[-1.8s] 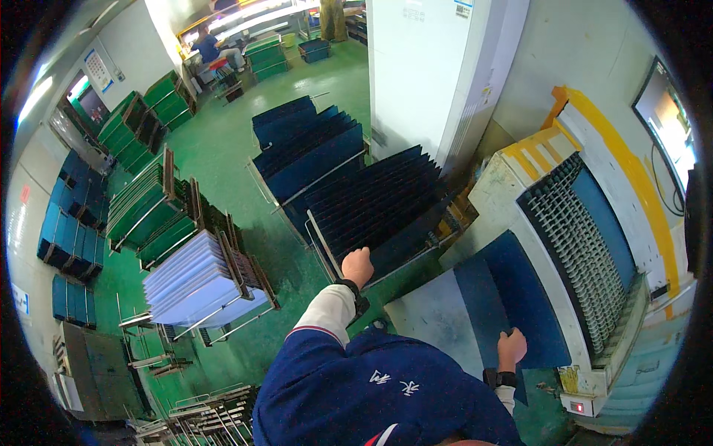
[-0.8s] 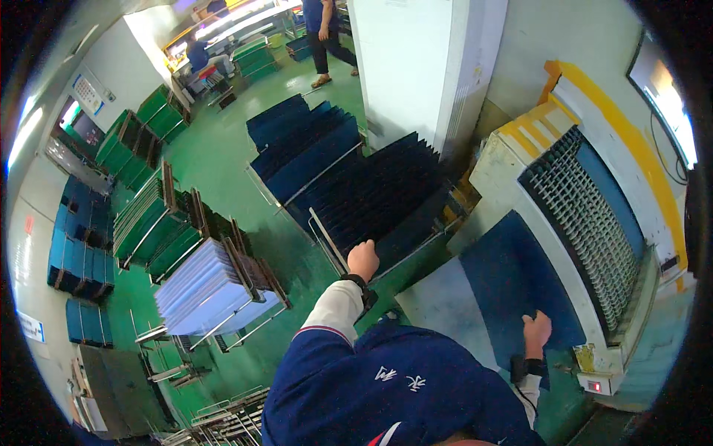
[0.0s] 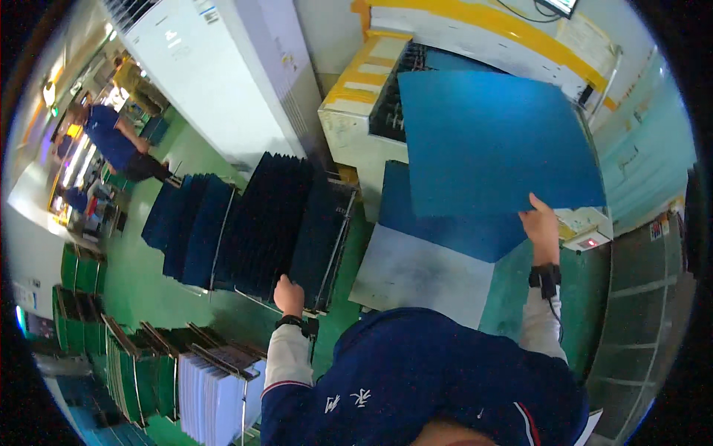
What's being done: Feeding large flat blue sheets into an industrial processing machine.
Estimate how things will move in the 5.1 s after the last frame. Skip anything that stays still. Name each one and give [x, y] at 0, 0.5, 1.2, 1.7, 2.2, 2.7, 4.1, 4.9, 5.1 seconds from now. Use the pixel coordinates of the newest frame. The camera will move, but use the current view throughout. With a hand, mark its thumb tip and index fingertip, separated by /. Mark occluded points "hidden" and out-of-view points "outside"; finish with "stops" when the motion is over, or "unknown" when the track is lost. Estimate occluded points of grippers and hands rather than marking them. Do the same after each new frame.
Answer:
large flat blue sheet: [496, 143] [489, 127] [491, 121] [488, 101] stops
right hand: [527, 202]/[528, 192] [506, 162]/[504, 165] [503, 166]/[495, 165] [482, 191]/[486, 186] [479, 209]/[482, 194] [476, 203]/[478, 197] [530, 231]/[540, 226] [535, 228]/[536, 233] [533, 231]/[535, 236]

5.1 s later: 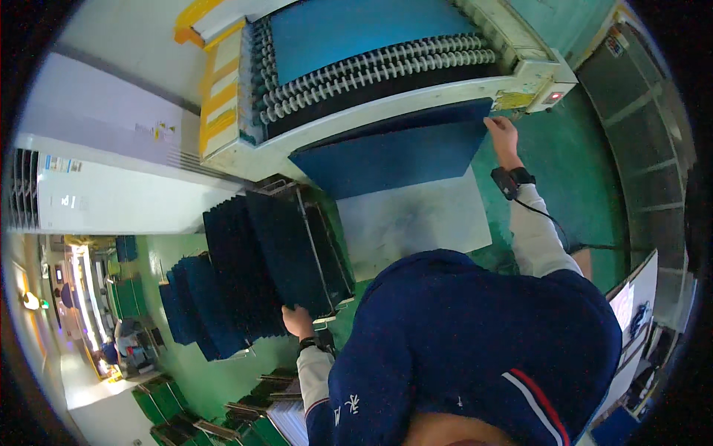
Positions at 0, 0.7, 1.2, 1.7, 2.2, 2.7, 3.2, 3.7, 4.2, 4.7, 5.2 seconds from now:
large flat blue sheet: [398, 159] [369, 192] [369, 231] [369, 242] [367, 245] [370, 247] [368, 248] [371, 244] [375, 225] [380, 219] [410, 75]
left hand: [296, 305]/[288, 306] [299, 305]/[296, 309] [303, 265]/[288, 264] [319, 229]/[300, 227] [317, 236]/[306, 239] [317, 243]/[306, 243] [323, 252]/[311, 254] [323, 265]/[308, 263] [319, 270]/[310, 267] [320, 270]/[310, 268] [316, 265]/[307, 263]
right hand: [484, 118]/[490, 121] [411, 175]/[415, 170] [419, 207]/[425, 197] [400, 208]/[414, 205] [401, 211]/[413, 208] [402, 213]/[417, 208] [403, 211]/[416, 209] [400, 209]/[410, 201] [404, 201]/[403, 185] [412, 193]/[416, 179] [504, 112]/[499, 92]

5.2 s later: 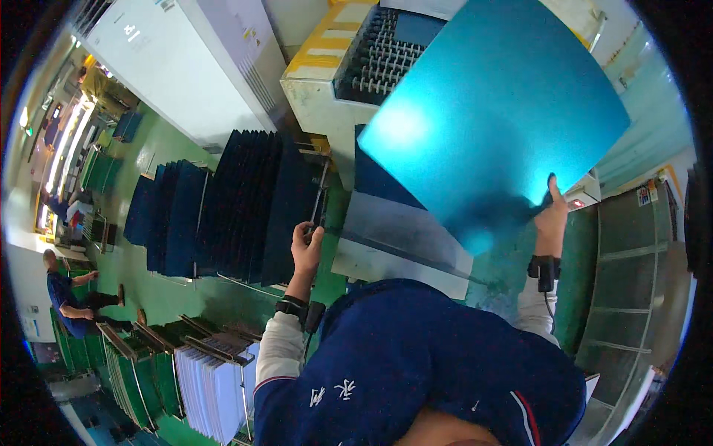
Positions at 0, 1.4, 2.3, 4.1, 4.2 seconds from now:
large flat blue sheet: [496, 123] [440, 109] [404, 112] stops
large flat blue sheet: [401, 265] [401, 265] [401, 265] [379, 246] [378, 246]
left hand: [320, 229]/[312, 224] [327, 225]/[315, 220] [330, 218]/[317, 214] stops
right hand: [541, 190]/[545, 174] [476, 144]/[470, 146] [418, 241]/[412, 232] [426, 247]/[415, 239] [425, 246]/[414, 239]

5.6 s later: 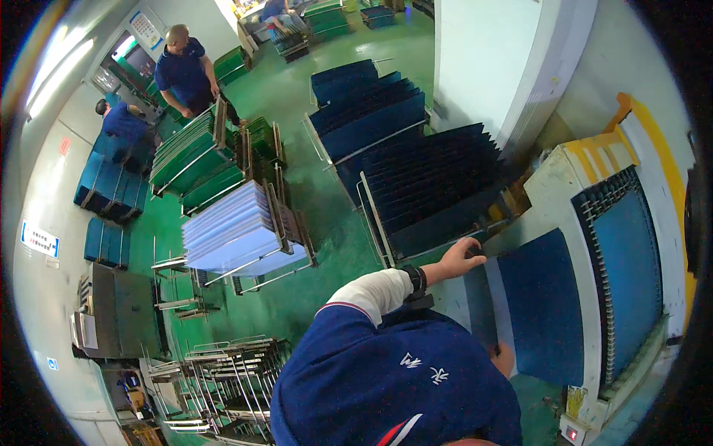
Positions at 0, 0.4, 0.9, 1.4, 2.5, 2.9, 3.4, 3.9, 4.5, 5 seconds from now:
right hand: [489, 351]/[494, 347] [489, 352]/[496, 343] [500, 339]/[499, 348] [508, 335]/[506, 347] [499, 339]/[506, 342] stops

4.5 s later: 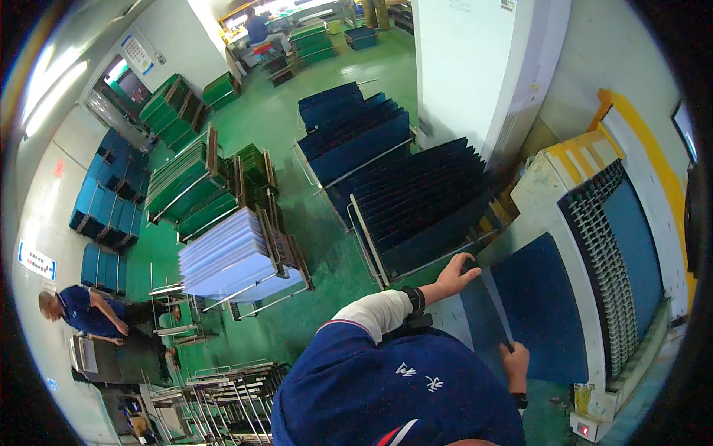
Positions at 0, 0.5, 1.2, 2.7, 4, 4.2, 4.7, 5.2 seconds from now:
large flat blue sheet: [485, 321] [488, 322] [610, 329] [609, 307] [615, 294] [614, 293] stops
left hand: [478, 271]/[472, 258] [474, 268]/[470, 252] [416, 272]/[411, 257] [404, 287]/[402, 286] [397, 289]/[395, 291] stops
right hand: [501, 346]/[509, 350] [501, 350]/[507, 351] [586, 400]/[590, 396] [575, 326]/[567, 325] [584, 315]/[576, 316] [585, 314]/[576, 314] [588, 310]/[580, 311] [580, 309]/[574, 308]

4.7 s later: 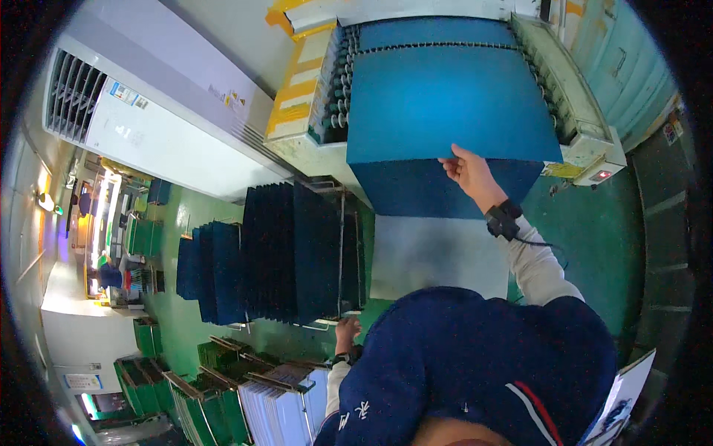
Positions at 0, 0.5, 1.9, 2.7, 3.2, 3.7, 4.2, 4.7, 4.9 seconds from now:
large flat blue sheet: [448, 103] [445, 101] [468, 85] stops
large flat blue sheet: [435, 188] [435, 188] [476, 169] [477, 170] [455, 177] [474, 179] [484, 190] [480, 197] [489, 206]
left hand: [355, 316]/[356, 317] [355, 313]/[355, 315] [356, 168]/[355, 172] [356, 174]/[354, 181] [353, 182]/[352, 191] [350, 187]/[348, 190] [350, 186]/[349, 190] [355, 184]/[351, 186] [348, 187]/[347, 188]
right hand: [456, 145]/[452, 153] [447, 156]/[446, 159] [529, 180]/[542, 173] [528, 186]/[542, 176] [521, 185]/[540, 170] [527, 192]/[538, 179] [531, 199]/[541, 192] [549, 195]/[547, 202] [543, 201]/[539, 209]

